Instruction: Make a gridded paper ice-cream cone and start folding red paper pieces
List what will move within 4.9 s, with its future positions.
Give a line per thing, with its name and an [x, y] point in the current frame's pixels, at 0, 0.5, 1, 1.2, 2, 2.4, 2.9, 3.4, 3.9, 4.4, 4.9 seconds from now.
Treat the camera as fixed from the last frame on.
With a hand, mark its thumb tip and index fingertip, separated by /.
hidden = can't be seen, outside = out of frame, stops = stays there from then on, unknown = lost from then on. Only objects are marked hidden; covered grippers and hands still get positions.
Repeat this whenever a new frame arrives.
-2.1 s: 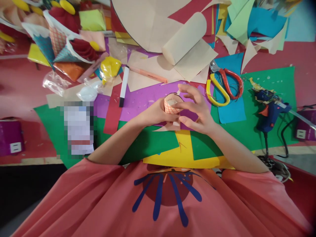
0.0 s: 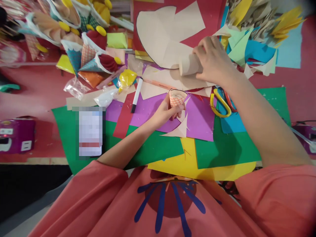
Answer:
orange gridded paper cone: [177, 101] [181, 108] [174, 106] [174, 106] [174, 109] [174, 110] [173, 111] [171, 104] [162, 99] stops
curled beige paper piece: [192, 65] [215, 62] [245, 60] stops
round beige paper cutout with black outline: [158, 37] [158, 37] [157, 39] [156, 43] [140, 91] stops
notched red paper sheet: [207, 23] [207, 23] [207, 23] [207, 23] [207, 23] [207, 23] [173, 46] [179, 41] [178, 65] [178, 65] [184, 81]
beige rectangular paper strip: [189, 21] [189, 21] [189, 21] [189, 21] [189, 21] [189, 21] [189, 21] [173, 31] [182, 58] [197, 36] [199, 39]
curved yellow paper scrap: [143, 56] [143, 56] [143, 56] [143, 56] [143, 56] [143, 56] [143, 56] [146, 19] [154, 64] [172, 51] [185, 69]
left hand: [185, 106]/[181, 100] [178, 114]/[182, 105] [171, 111]/[175, 105] [170, 111]/[175, 105] [171, 117]/[179, 111] [169, 117]/[178, 111] [168, 117]/[177, 113] [172, 110]/[174, 98] unknown
right hand: [196, 71]/[193, 51] [218, 56]/[220, 43] [168, 70]/[170, 53] [176, 65]/[170, 66] [185, 72]/[181, 69] [176, 62]/[176, 52] [178, 56]/[177, 54] [196, 49]/[193, 47] [184, 93]/[180, 93] [182, 64]/[179, 51] [190, 128]/[188, 102]

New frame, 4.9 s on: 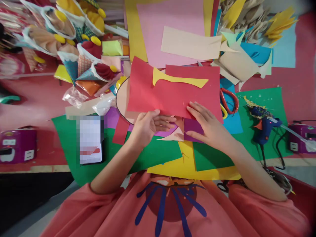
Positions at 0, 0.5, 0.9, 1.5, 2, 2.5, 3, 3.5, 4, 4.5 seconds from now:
orange gridded paper cone: [159, 103] [159, 103] [159, 103] [154, 100] [149, 97] [134, 106] stops
notched red paper sheet: [174, 93] [178, 130] [179, 131] [176, 109] [185, 105] [182, 103] [180, 104] [180, 104] [180, 104] [183, 109]
curved yellow paper scrap: [177, 79] [190, 103] [199, 89] [206, 85] [206, 85] [206, 85] [233, 48] [220, 59] stops
left hand: [161, 110]/[169, 119] [168, 151]/[173, 161] [169, 157]/[173, 169] [148, 111]/[148, 110] [149, 102]/[151, 91] [178, 134]/[174, 114] [175, 139]/[175, 119] [169, 137]/[172, 118] [170, 138]/[173, 119] [176, 137]/[182, 124]
right hand: [186, 132]/[183, 107] [186, 127]/[183, 113] [194, 112]/[188, 103] [191, 137]/[188, 122] [184, 142]/[185, 121] [182, 127]/[180, 114] [202, 85]/[198, 75] [192, 115]/[183, 107] [190, 122]/[187, 106] [183, 142]/[177, 131]

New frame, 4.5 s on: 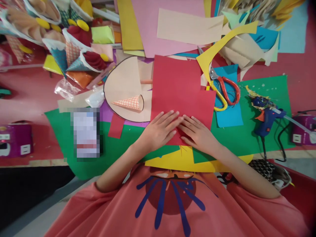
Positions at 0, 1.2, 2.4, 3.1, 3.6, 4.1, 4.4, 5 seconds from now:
notched red paper sheet: [180, 100] [177, 100] [177, 94] stops
left hand: [174, 130]/[180, 117] [154, 132]/[159, 130] [180, 133]/[179, 114] [181, 133]/[179, 114] [181, 133]/[179, 115] [181, 133]/[179, 115] [181, 134]/[181, 116] [181, 140]/[178, 122]
right hand: [181, 136]/[176, 124] [205, 137]/[198, 129] [186, 127]/[179, 115] [184, 128]/[178, 114] [184, 128]/[179, 115] [189, 128]/[184, 116] [188, 131]/[182, 120] [184, 134]/[180, 124]

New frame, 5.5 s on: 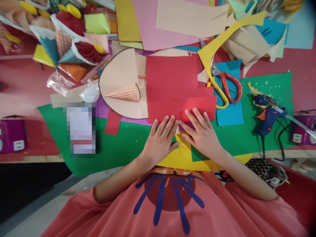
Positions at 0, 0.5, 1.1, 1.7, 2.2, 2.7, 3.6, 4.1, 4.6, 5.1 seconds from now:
left hand: [180, 141]/[178, 122] [180, 140]/[179, 124] [174, 141]/[171, 122] [165, 140]/[164, 121] [165, 139]/[164, 121] unknown
right hand: [182, 133]/[178, 121] [191, 132]/[188, 120] [203, 132]/[200, 120] [203, 135]/[204, 119] [210, 126]/[207, 114] [196, 128]/[193, 116] [177, 140]/[172, 122] [178, 139]/[176, 121] [187, 140]/[188, 121] [185, 139]/[190, 118]

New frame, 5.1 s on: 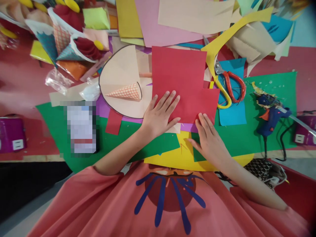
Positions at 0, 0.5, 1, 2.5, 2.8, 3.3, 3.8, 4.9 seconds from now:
notched red paper sheet: [182, 86] [182, 85] [182, 86] [181, 89] [178, 90] [201, 76] [211, 67] [209, 69]
left hand: [180, 118]/[179, 97] [180, 119]/[179, 96] [170, 118]/[169, 97] [182, 127]/[191, 106] [187, 126]/[196, 106] [190, 119]/[189, 105] [192, 122]/[195, 99] [175, 101]/[173, 75]
right hand: [187, 139]/[192, 117] [190, 142]/[194, 121] [200, 141]/[205, 123] [227, 119]/[223, 112] [220, 116]/[214, 110] [225, 95]/[226, 98] [213, 97]/[209, 89] [206, 80]/[205, 78]

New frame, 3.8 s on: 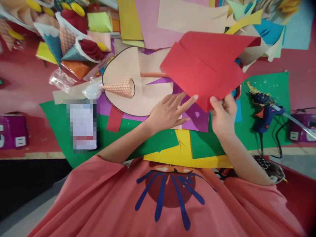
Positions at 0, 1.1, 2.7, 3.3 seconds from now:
notched red paper sheet: [207, 67] [206, 68] [193, 65] [159, 56]
scissors with red and yellow handles: [237, 91] [237, 91] [237, 91] [216, 79]
left hand: [190, 119]/[193, 97] [174, 100]/[172, 74] unknown
right hand: [210, 95]/[206, 87] [203, 79]/[202, 78] [209, 79]/[213, 81] [216, 92]/[223, 71]

